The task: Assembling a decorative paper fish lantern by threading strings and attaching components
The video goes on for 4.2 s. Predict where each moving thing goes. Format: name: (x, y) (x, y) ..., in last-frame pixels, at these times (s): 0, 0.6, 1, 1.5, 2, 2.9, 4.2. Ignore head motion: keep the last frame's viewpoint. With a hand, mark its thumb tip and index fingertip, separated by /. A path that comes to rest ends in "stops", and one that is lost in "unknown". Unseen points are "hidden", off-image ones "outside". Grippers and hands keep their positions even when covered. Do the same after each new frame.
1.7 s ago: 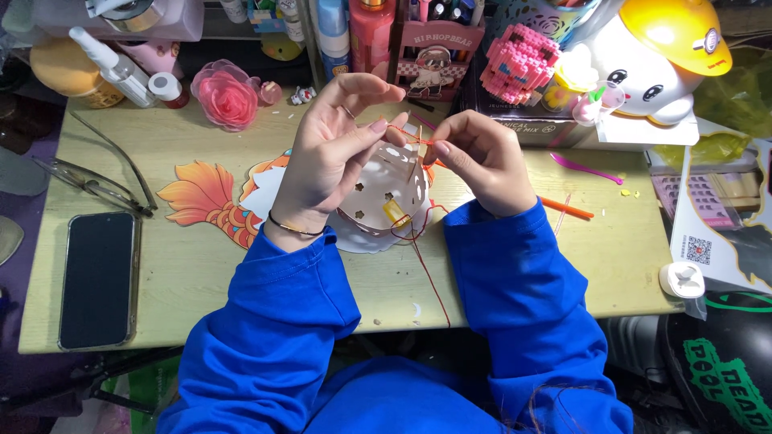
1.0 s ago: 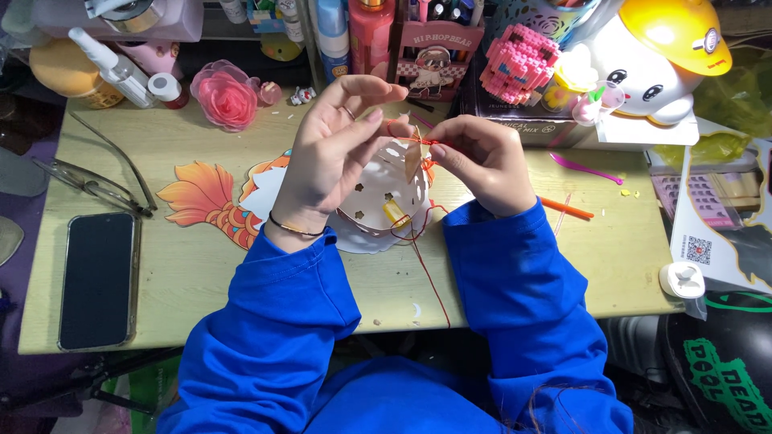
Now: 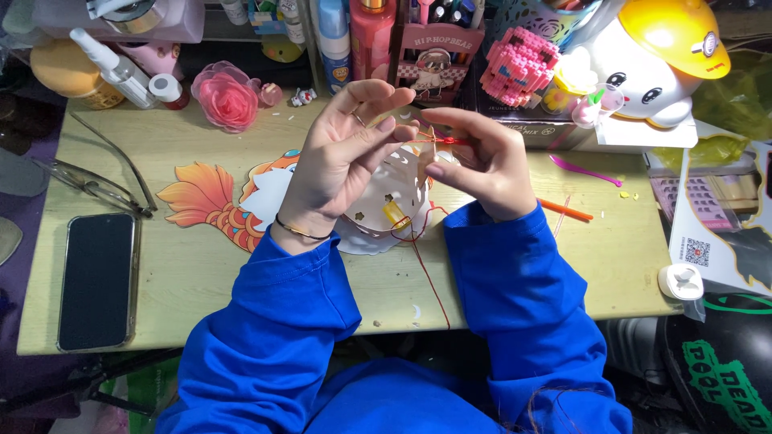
orange tag with gold characters: (422, 153) (426, 149) (420, 146) (417, 170) (413, 179) (409, 191) (440, 152)
red tassel with cord: (450, 141) (456, 138) (439, 136) (436, 148) (445, 134) (434, 140) (472, 132)
left hand: (390, 125)/(387, 93) (379, 121)/(382, 88) (389, 129)/(379, 92) (422, 151)/(394, 98) (423, 145)/(422, 108) (430, 151)/(419, 106) (451, 189)/(447, 133)
right hand: (425, 171)/(427, 115) (448, 144)/(444, 108) (448, 133)/(445, 141) (446, 145)/(446, 136) (436, 146)/(454, 148) (439, 129)/(442, 142) (497, 114)/(476, 116)

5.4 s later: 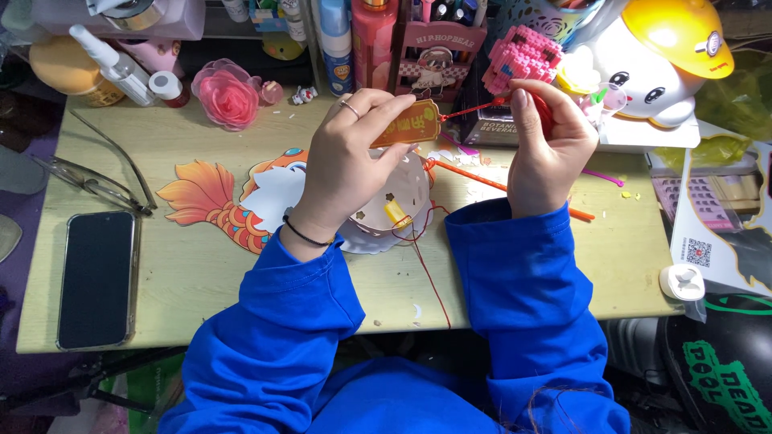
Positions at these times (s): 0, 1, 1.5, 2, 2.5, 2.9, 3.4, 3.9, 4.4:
orange tag with gold characters: (408, 124) (374, 104) (417, 137) (382, 114) (322, 107) (341, 159) (426, 253) (407, 207) (414, 213)
red tassel with cord: (531, 106) (503, 109) (464, 129) (426, 148) (388, 168) (422, 229) (413, 316) (388, 307) (390, 301)
white paper lantern body: (388, 198) (388, 198) (388, 198) (388, 198) (388, 198) (388, 198) (388, 198) (362, 166) (360, 155)
thin gold string: hidden hidden hidden hidden hidden hidden (466, 222) (447, 215) (443, 170)
left hand: (405, 143)/(412, 98) (368, 124)/(374, 77) (409, 126)/(428, 113) (346, 95)/(407, 87) (255, 81)/(332, 78) (271, 117)/(373, 140) (396, 202)/(457, 239) (386, 161)/(436, 194) (396, 164)/(444, 208)
right hand: (518, 93)/(518, 83) (502, 106)/(498, 101) (429, 148)/(436, 149) (402, 158)/(399, 162) (392, 182)/(394, 181) (428, 236)/(421, 222) (477, 224)/(479, 218) (455, 217)/(464, 216) (461, 161)/(462, 147)

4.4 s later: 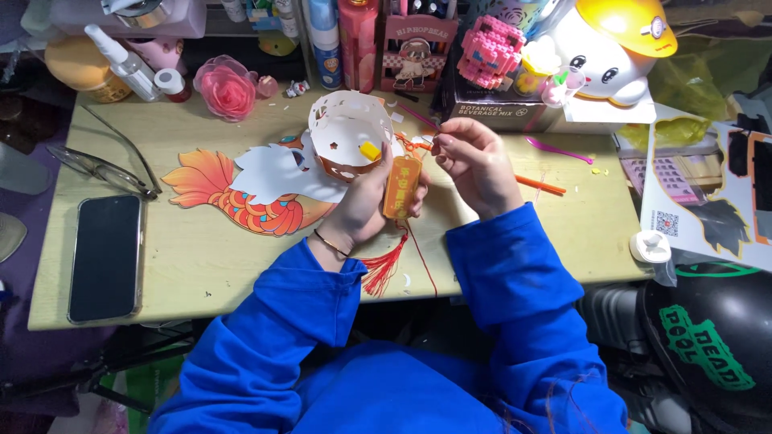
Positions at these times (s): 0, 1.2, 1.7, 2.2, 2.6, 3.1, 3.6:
orange tag with gold characters: (402, 186) (406, 194) (408, 194) (410, 195) (409, 193) (402, 190) (424, 179)
left hand: (383, 141)/(428, 181) (408, 149)/(435, 191) (412, 157)/(436, 183) (416, 162)/(436, 181) (412, 163)/(431, 183) (404, 146)/(426, 176) (417, 167)/(425, 195)
right hand: (443, 140)/(444, 128) (427, 161)/(431, 144) (421, 165)/(423, 149) (423, 165)/(422, 149) (422, 167)/(422, 150) (410, 178)/(420, 150) (435, 155)/(436, 139)

